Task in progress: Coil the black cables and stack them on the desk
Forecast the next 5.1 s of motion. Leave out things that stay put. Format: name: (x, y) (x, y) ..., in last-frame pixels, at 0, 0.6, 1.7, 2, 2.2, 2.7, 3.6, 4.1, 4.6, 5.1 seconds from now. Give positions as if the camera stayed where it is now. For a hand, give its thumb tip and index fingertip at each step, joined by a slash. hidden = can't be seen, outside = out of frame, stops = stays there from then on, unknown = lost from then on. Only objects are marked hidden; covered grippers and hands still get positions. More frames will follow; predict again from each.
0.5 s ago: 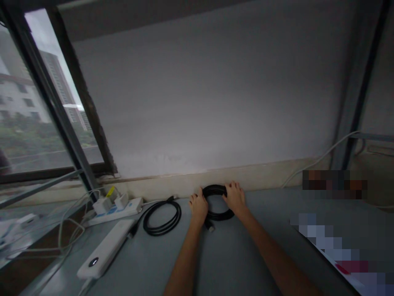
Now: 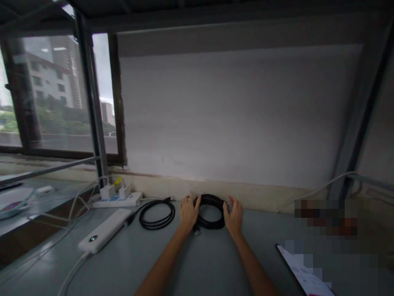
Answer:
right hand: (226, 202)/(229, 196) (235, 212)/(232, 213) (222, 230)/(223, 217) (219, 231)/(220, 222) (217, 233)/(216, 225) unknown

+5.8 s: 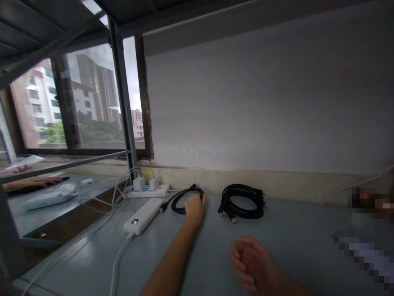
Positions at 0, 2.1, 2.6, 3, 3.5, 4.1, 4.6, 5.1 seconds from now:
black cable: (186, 201) (224, 153) (222, 158) (224, 156) (214, 160) (225, 164) (227, 160) (228, 148)
left hand: (204, 193)/(201, 198) (179, 121)/(200, 142) (218, 130)/(222, 144) (219, 130)/(224, 153) (223, 135)/(228, 144) (223, 147)/(233, 146) (216, 136)/(219, 129) (209, 136)/(206, 151)
right hand: (235, 239)/(238, 256) (284, 112)/(264, 117) (224, 151)/(221, 149) (227, 145)/(223, 141) (222, 147)/(220, 150) (236, 147)/(245, 122) (234, 138)/(239, 157) (239, 133)/(247, 151)

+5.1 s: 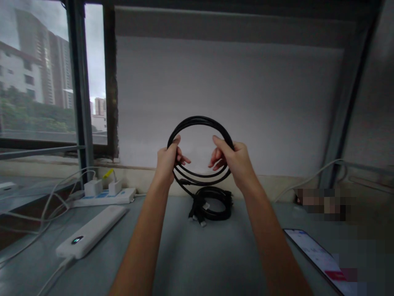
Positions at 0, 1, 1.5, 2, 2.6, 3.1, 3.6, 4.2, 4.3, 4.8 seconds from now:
black cable: (201, 150) (206, 162) (208, 160) (213, 164) (207, 144) (203, 151) (204, 161) (203, 166) (203, 166) (206, 168)
left hand: (183, 136)/(179, 152) (197, 160)/(195, 170) (193, 153)/(186, 172) (201, 151)/(190, 172) (207, 157)/(210, 163) (179, 151)/(183, 147) (185, 147)/(189, 148) (190, 135)/(197, 147) (191, 136)/(198, 148) (191, 146)/(191, 152)
right hand: (213, 136)/(219, 155) (220, 133)/(232, 148) (220, 135)/(231, 151) (222, 139)/(229, 154) (213, 145)/(229, 165) (211, 147)/(231, 125) (213, 142)/(212, 133) (211, 142)/(210, 140) stops

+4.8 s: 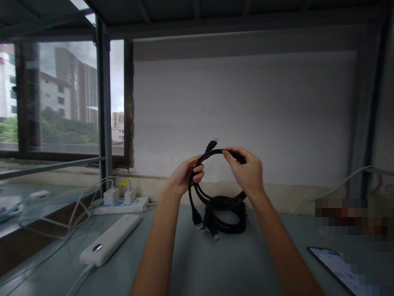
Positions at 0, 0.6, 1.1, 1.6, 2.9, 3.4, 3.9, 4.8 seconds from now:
black cable: (218, 178) (221, 178) (223, 182) (216, 186) (229, 202) (227, 210) (228, 209) (224, 211)
left hand: (203, 157)/(203, 162) (207, 156)/(210, 155) (207, 149)/(215, 164) (210, 152)/(207, 170) (214, 193)/(212, 189) (211, 203)/(209, 198) (209, 206)/(202, 196) (234, 225)/(242, 217)
right hand: (224, 151)/(224, 151) (226, 150)/(225, 147) (225, 153)/(223, 149) (221, 152)/(220, 170) (234, 188)/(233, 183) unknown

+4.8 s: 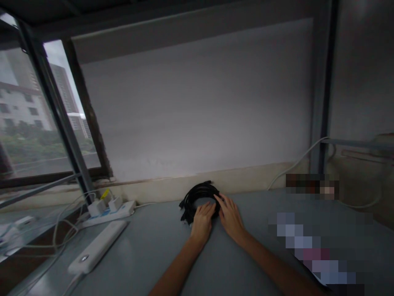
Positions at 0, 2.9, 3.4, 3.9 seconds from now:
left hand: (209, 213)/(217, 204) (219, 210)/(214, 196) stops
right hand: (222, 208)/(215, 194) (217, 194)/(216, 199) (216, 192)/(213, 198) (220, 193)/(216, 189)

